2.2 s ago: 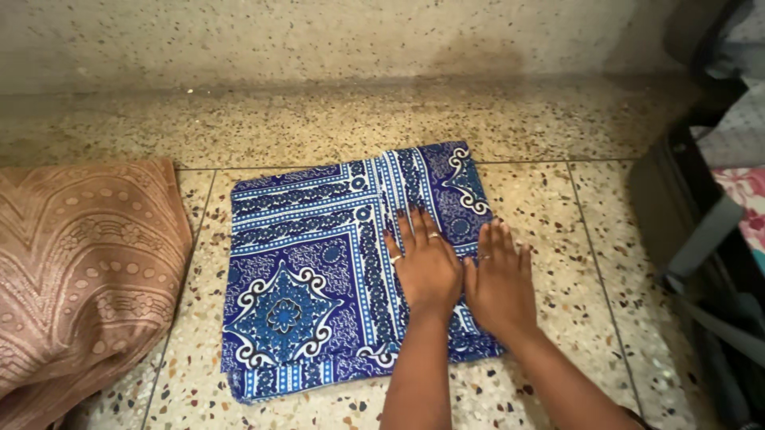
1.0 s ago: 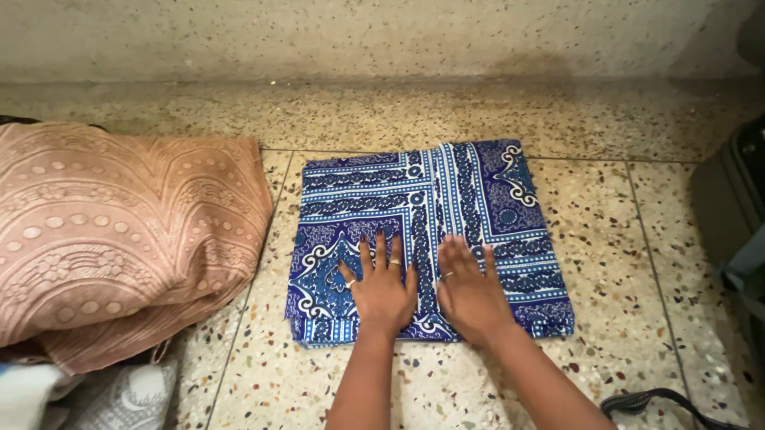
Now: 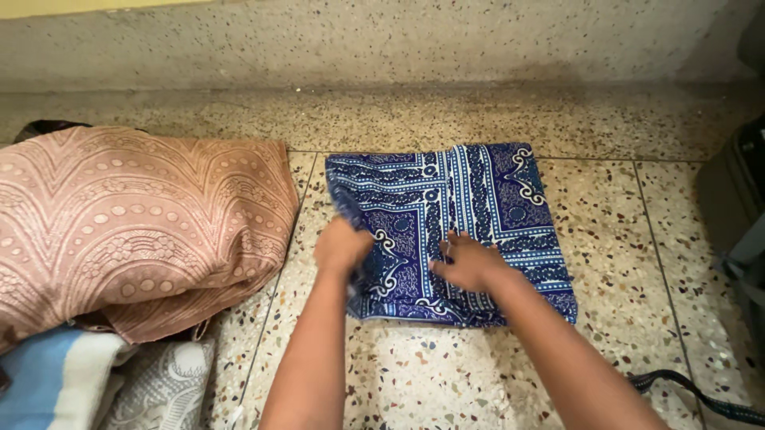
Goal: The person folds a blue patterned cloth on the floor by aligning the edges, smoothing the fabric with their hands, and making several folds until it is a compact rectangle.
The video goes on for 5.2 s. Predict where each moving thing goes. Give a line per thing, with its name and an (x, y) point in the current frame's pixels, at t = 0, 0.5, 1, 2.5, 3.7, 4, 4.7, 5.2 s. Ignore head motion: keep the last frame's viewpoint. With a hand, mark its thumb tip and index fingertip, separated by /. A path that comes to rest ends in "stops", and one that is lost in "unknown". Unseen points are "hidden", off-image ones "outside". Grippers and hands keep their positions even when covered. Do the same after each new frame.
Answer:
blue patterned cloth: (445, 234) (487, 226) (493, 232) stops
left hand: (364, 238)/(355, 231) (536, 216)/(506, 194) (551, 270)/(538, 249) (483, 237)/(475, 206) (483, 225)/(469, 191) (473, 190)/(466, 184) (468, 179)/(462, 154) (457, 169)/(427, 157)
right hand: (432, 267)/(444, 244) (532, 216)/(501, 226) (521, 223)/(516, 233) (489, 244)/(486, 213) (476, 195)/(480, 163) (477, 186)/(491, 156) (478, 182)/(480, 152) (477, 180)/(490, 151)

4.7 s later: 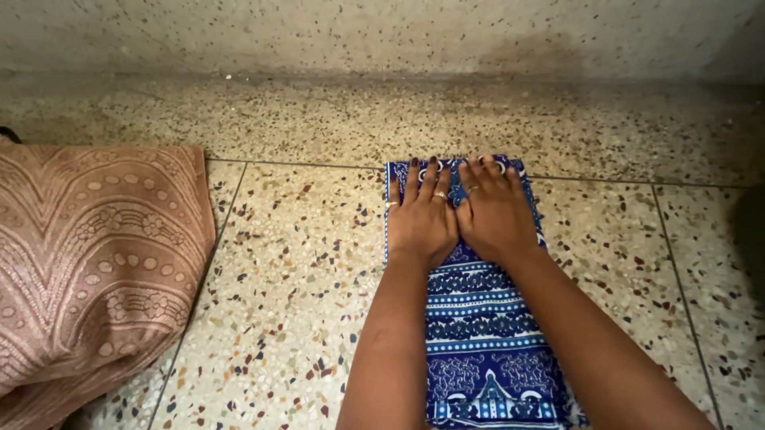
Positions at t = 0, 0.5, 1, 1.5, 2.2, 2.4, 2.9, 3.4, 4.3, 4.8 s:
left hand: (450, 205)/(442, 167) (435, 189)/(394, 169) (448, 250)/(420, 212) (437, 311)/(413, 271) (492, 372)/(463, 305) (485, 370)/(461, 304) (481, 369)/(461, 304) (482, 367)/(453, 302) (452, 261)/(446, 259) (450, 237)/(418, 197)
right hand: (463, 207)/(467, 165) (462, 208)/(481, 165) (466, 257)/(484, 208) (471, 340)/(493, 285) (499, 364)/(510, 301) (499, 360)/(504, 299) (482, 349)/(495, 290) (482, 329)/(459, 273) (463, 245)/(460, 197) (464, 205)/(502, 170)

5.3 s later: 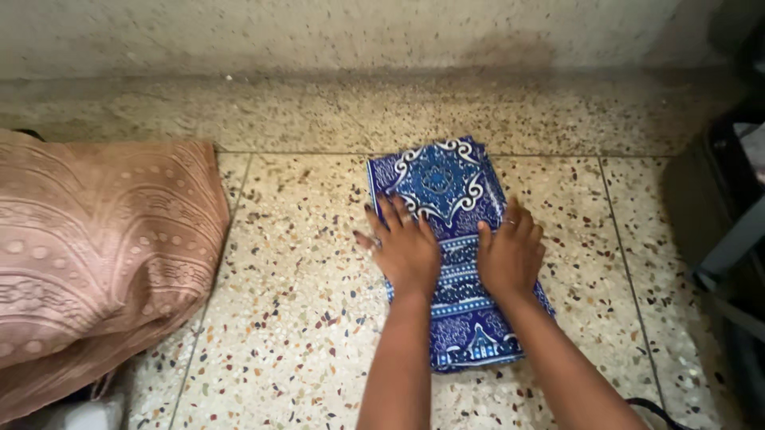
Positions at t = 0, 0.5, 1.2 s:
blue patterned cloth: (455, 248) (477, 233) (501, 249)
left hand: (421, 219)/(392, 197) (442, 255)/(400, 232) (451, 269)/(446, 240)
right hand: (481, 225)/(516, 197) (486, 178)/(502, 145) (484, 261)/(489, 253)

